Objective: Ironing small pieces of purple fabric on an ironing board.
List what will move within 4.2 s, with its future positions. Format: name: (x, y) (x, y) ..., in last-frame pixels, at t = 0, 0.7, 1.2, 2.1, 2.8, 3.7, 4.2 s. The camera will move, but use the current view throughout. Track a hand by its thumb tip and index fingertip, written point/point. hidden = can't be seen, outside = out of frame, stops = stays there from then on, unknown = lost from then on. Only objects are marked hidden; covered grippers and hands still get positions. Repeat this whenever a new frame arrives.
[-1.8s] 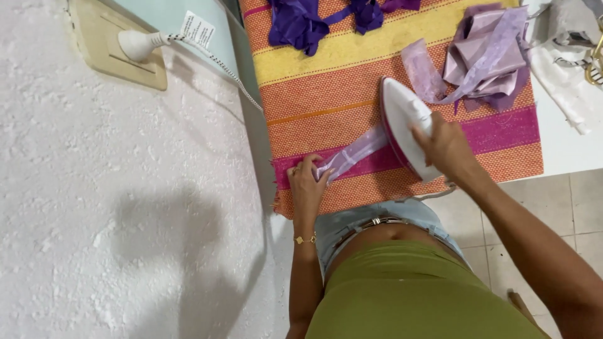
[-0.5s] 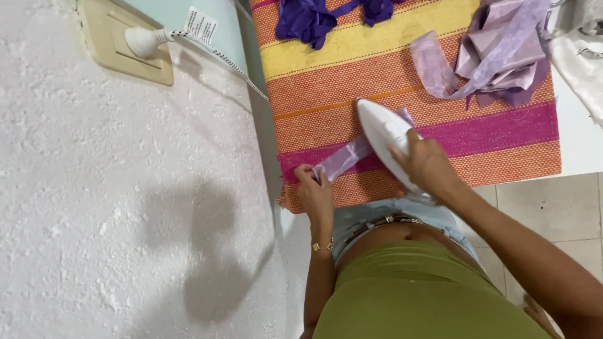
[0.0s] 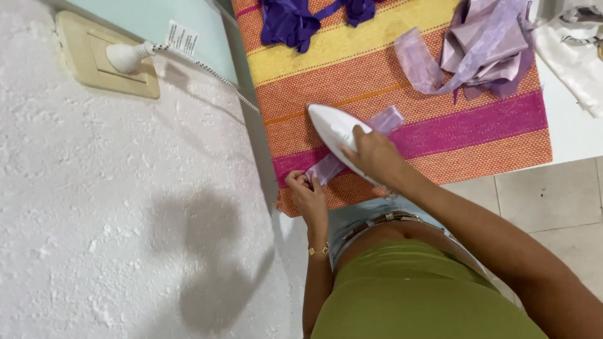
white and magenta iron: (344, 139) (477, 133) (498, 139) stops
sheer lilac fabric strip: (327, 169) (346, 132) (375, 154) (375, 154) (375, 154) (375, 154) hidden
long sheer lilac ribbon: (460, 77) (460, 77) (430, 75) (397, 123) (324, 145) (323, 148) (337, 140)
left hand: (315, 175)/(301, 172) (295, 138)/(286, 127) (380, 94)/(383, 69) (363, 60)/(378, 21) (289, 107)/(285, 100) (268, 139)/(275, 136) (307, 156)/(306, 138)
right hand: (342, 151)/(358, 142) (469, 122)/(475, 101) (445, 80)/(442, 83) (385, 101)/(404, 31) (342, 162)/(337, 122) (368, 135)/(369, 144) (379, 121)/(385, 114)

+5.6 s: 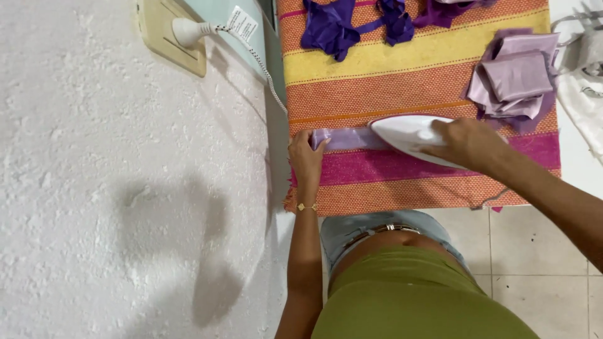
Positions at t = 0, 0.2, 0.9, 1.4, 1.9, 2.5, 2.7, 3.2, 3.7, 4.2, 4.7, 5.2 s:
white and magenta iron: (422, 138) (391, 137) (415, 151) (479, 156) (479, 156) (479, 156) (479, 156) (479, 156) (479, 156) (455, 177) (391, 121) (395, 106)
long sheer lilac ribbon: (353, 138) (339, 140) (348, 139) (399, 137) (568, 141) (537, 124) (543, 122) (552, 119) stops
sheer lilac fabric strip: outside outside outside outside outside outside outside outside (397, 142) (393, 134) (369, 91) (372, 94)
left hand: (329, 141)/(316, 137) (327, 138)/(317, 136) (320, 134)/(317, 133) (410, 122)/(421, 113) (584, 48)/(594, 8) outside outside outside (377, 93)/(374, 91) (368, 87)/(367, 86) (364, 78)/(358, 78) (335, 76)/(332, 72)
right hand: (422, 153)/(440, 137) (385, 144)/(401, 130) (406, 156)/(423, 146) (429, 158)/(468, 87) (583, 112)/(586, 102) (551, 89)/(589, 71) (563, 85)/outside (517, 60)/outside (438, 172)/(455, 152) (449, 180)/(463, 179) (378, 121)/(391, 121) (375, 105)/(385, 110)

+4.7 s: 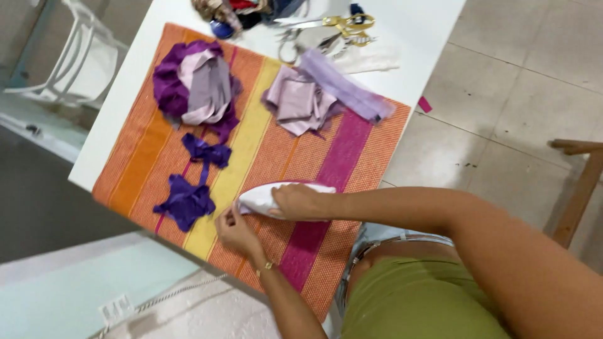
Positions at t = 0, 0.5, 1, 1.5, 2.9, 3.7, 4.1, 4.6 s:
white and magenta iron: (278, 200) (266, 194) (303, 200) (313, 164) (333, 165) stops
sheer lilac fabric strip: (242, 208) (245, 209) (253, 201) (243, 208) (351, 98) stops
large mauve satin piece: (207, 87) (207, 87) (207, 87) (207, 87) (194, 63) outside (249, 288) (290, 335)
left hand: (233, 204)/(230, 208) (214, 230)/(212, 227) (245, 201)/(232, 203) (217, 222)/(209, 223) (144, 2)/(146, 11) unknown
right hand: (270, 214)/(279, 199) (254, 213)/(265, 202) (297, 211)/(306, 196) (301, 182)/(305, 152) (227, 36)/(215, 2) (250, 168)/(247, 169) (246, 283)/(201, 270) (266, 157)/(245, 164)

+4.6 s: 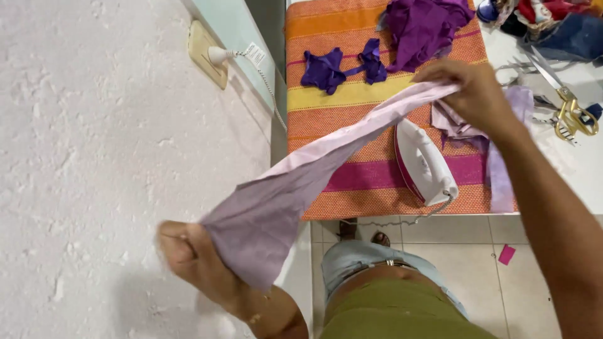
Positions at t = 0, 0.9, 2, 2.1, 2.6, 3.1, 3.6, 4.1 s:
white and magenta iron: (424, 165) (418, 160) (446, 220) (449, 222) (413, 223) (375, 171) (340, 159) (338, 159)
large mauve satin piece: (297, 184) (338, 159) (371, 150) (371, 153) (367, 152) (351, 148) (372, 148) (368, 143)
left hand: (191, 225)/(203, 244) (340, 200)/(335, 195) (349, 207)/(343, 209) (353, 216)/(351, 216) (334, 144)/(329, 155) (325, 125)/(320, 122) (320, 126)/(318, 119) (311, 120)/(308, 116)
right hand: (426, 90)/(416, 76) (416, 159)/(440, 152) (450, 228)/(451, 223) (452, 226)/(454, 225) (406, 228)/(418, 231) (360, 171)/(371, 181) (330, 152)/(347, 162) (329, 154)/(343, 155)

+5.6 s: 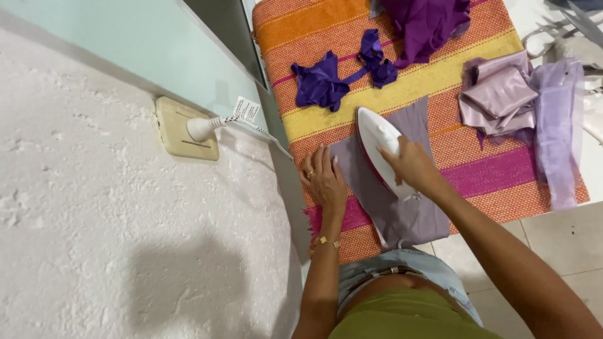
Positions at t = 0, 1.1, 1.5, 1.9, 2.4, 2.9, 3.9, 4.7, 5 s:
white and magenta iron: (386, 153) (427, 124) (425, 140) (392, 176) (431, 184) (419, 178) (426, 147) (516, 183) (516, 183)
large mauve satin piece: (386, 184) (398, 181) (396, 179) (392, 177) (392, 177) (392, 177) (392, 177) (439, 218) (425, 210)
left hand: (337, 157)/(331, 145) (364, 157)/(348, 136) (356, 158)/(342, 137) (309, 176)/(295, 156) (323, 185)/(306, 168) (309, 193)/(293, 177) (309, 194)/(297, 178) (409, 202)/(417, 195) (367, 182)/(386, 161)
right hand: (375, 154)/(392, 155) (421, 125)/(431, 138) (416, 139)/(425, 151) (382, 184)/(397, 183) (416, 193)/(428, 193) (406, 187)/(419, 188) (418, 149)/(426, 152) (496, 195)/(518, 174) (463, 240)/(424, 211)

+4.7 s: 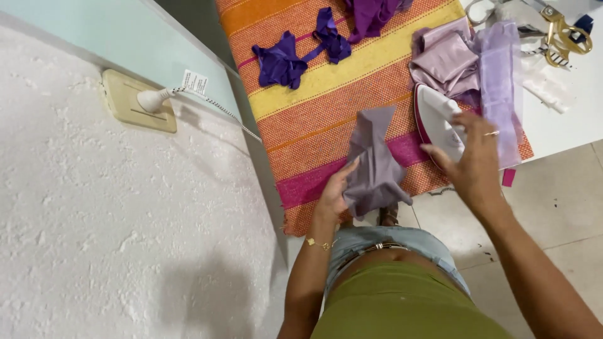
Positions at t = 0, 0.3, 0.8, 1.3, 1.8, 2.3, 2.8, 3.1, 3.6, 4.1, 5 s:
white and magenta iron: (441, 124) (441, 124) (441, 124) (441, 124) (410, 172) (328, 180) (329, 181) (336, 172) (339, 156) (341, 135) (315, 152)
large mauve satin piece: (374, 165) (344, 148) (337, 135) (333, 145) (327, 148) (313, 132) (314, 133) (301, 130) (304, 128) (307, 126) (308, 119)
left hand: (359, 161)/(369, 155) (303, 134)/(321, 115) (299, 137)/(294, 125) (295, 159)/(294, 151) (282, 139)/(276, 133) (271, 141)/(263, 137) (274, 148)/(262, 139) (280, 156)/(264, 144) (305, 152)/(291, 136) (304, 152)/(289, 135) (279, 183)/(268, 172)
right hand: (432, 144)/(448, 122) (396, 183)/(372, 167) (426, 216)/(431, 214) (463, 180)/(480, 166) (419, 173)/(432, 180) (330, 187)/(348, 185) (332, 191)/(350, 187) (337, 184)/(360, 182) (343, 164)/(363, 169) (354, 145)/(369, 154) (319, 164)/(340, 159)

